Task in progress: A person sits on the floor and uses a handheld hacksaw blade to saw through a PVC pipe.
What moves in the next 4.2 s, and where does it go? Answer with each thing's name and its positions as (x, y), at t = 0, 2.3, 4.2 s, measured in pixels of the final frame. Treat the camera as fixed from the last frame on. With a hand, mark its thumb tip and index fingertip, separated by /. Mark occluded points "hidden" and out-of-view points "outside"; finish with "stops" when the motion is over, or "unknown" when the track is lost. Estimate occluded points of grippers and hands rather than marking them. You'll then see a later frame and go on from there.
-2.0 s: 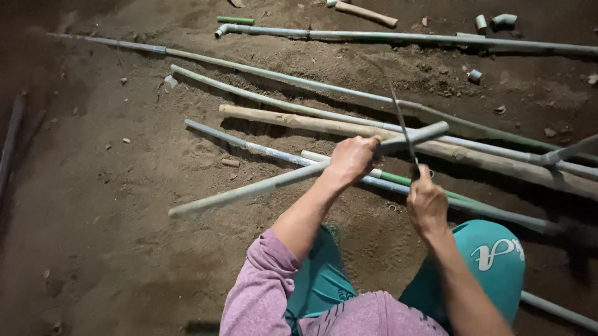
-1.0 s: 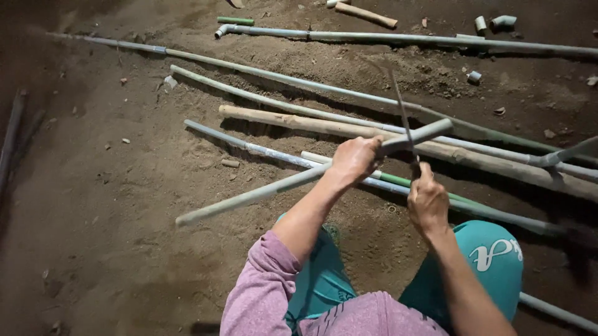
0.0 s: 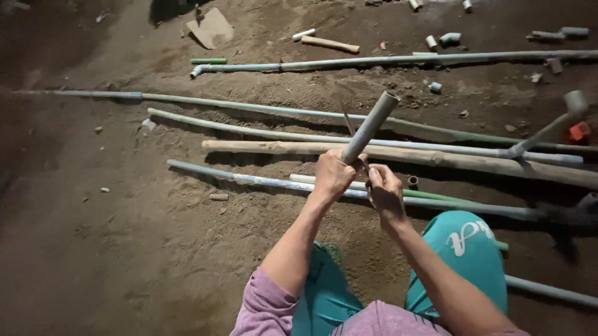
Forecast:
grey PVC pipe length: (344, 163) (329, 158) (372, 149)
hacksaw blade: (353, 133) (334, 131) (381, 122)
left hand: (364, 158)/(357, 168) (350, 154)/(342, 164) (392, 150)/(381, 159)

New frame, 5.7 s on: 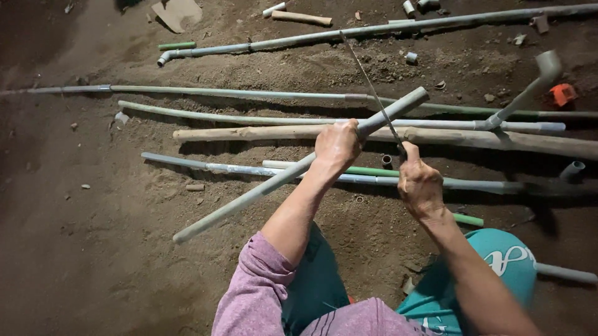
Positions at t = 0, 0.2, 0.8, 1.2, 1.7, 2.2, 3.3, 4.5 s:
grey PVC pipe length: (304, 164) (301, 165) (298, 173) (295, 178) (293, 177) (292, 177) (286, 175) (280, 176)
hacksaw blade: (376, 96) (376, 96) (384, 95) (380, 98) (382, 111) (382, 110) (382, 122) (372, 122)
left hand: (355, 143)/(356, 131) (355, 143)/(355, 133) (360, 142)/(363, 139) (360, 147)/(364, 143) (353, 142)/(362, 137) (355, 142)/(363, 138) (354, 143)/(356, 140) (346, 145)/(349, 134)
right hand: (405, 164)/(399, 146) (406, 164)/(401, 146) (405, 162)/(400, 149) (405, 167)/(403, 160) (401, 169)/(398, 164) (407, 165)/(401, 162) (406, 170)/(400, 167) (397, 173)/(391, 166)

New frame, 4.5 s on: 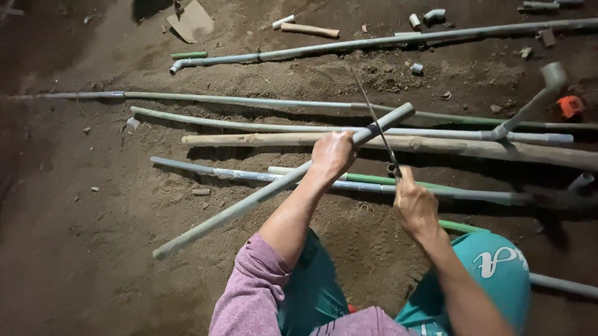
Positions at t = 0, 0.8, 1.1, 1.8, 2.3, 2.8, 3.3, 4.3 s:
hacksaw blade: (378, 127) (380, 121) (382, 130) (381, 125) (378, 122) (380, 113) (380, 119) (376, 114)

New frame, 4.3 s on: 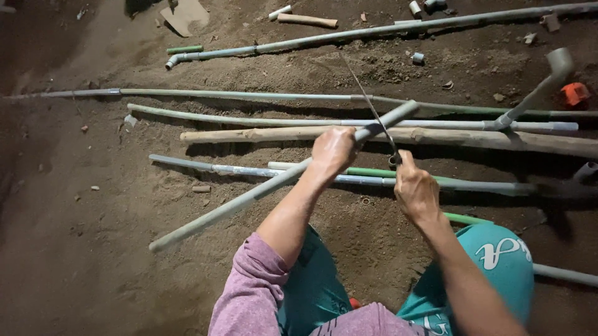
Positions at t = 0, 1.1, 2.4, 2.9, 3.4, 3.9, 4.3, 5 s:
hacksaw blade: (374, 111) (375, 123) (371, 110) (371, 112) (373, 119) (372, 125) stops

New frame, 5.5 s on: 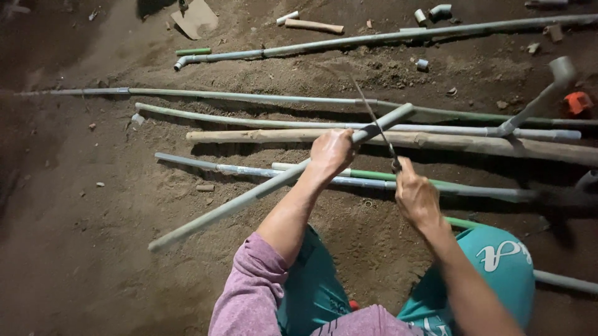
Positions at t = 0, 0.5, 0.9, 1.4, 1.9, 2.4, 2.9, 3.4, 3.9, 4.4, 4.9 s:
hacksaw blade: (377, 123) (373, 111) (373, 114) (374, 115) (379, 132) (378, 132) (381, 119) (382, 116) (380, 123) stops

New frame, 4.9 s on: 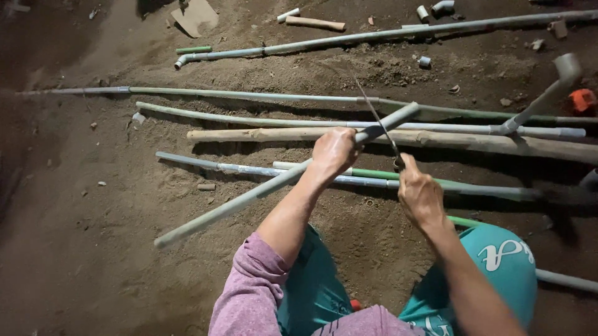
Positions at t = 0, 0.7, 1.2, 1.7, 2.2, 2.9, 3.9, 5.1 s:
hacksaw blade: (382, 126) (378, 127) (379, 118) (376, 112) (378, 119) (376, 112) (382, 127) (380, 108)
right hand: (406, 171)/(401, 159) (406, 176)/(399, 161) (404, 174)/(398, 161) (404, 171)/(399, 156) (406, 173)/(399, 159) (405, 171)/(398, 158) (406, 174)/(400, 148) (412, 175)/(397, 145)

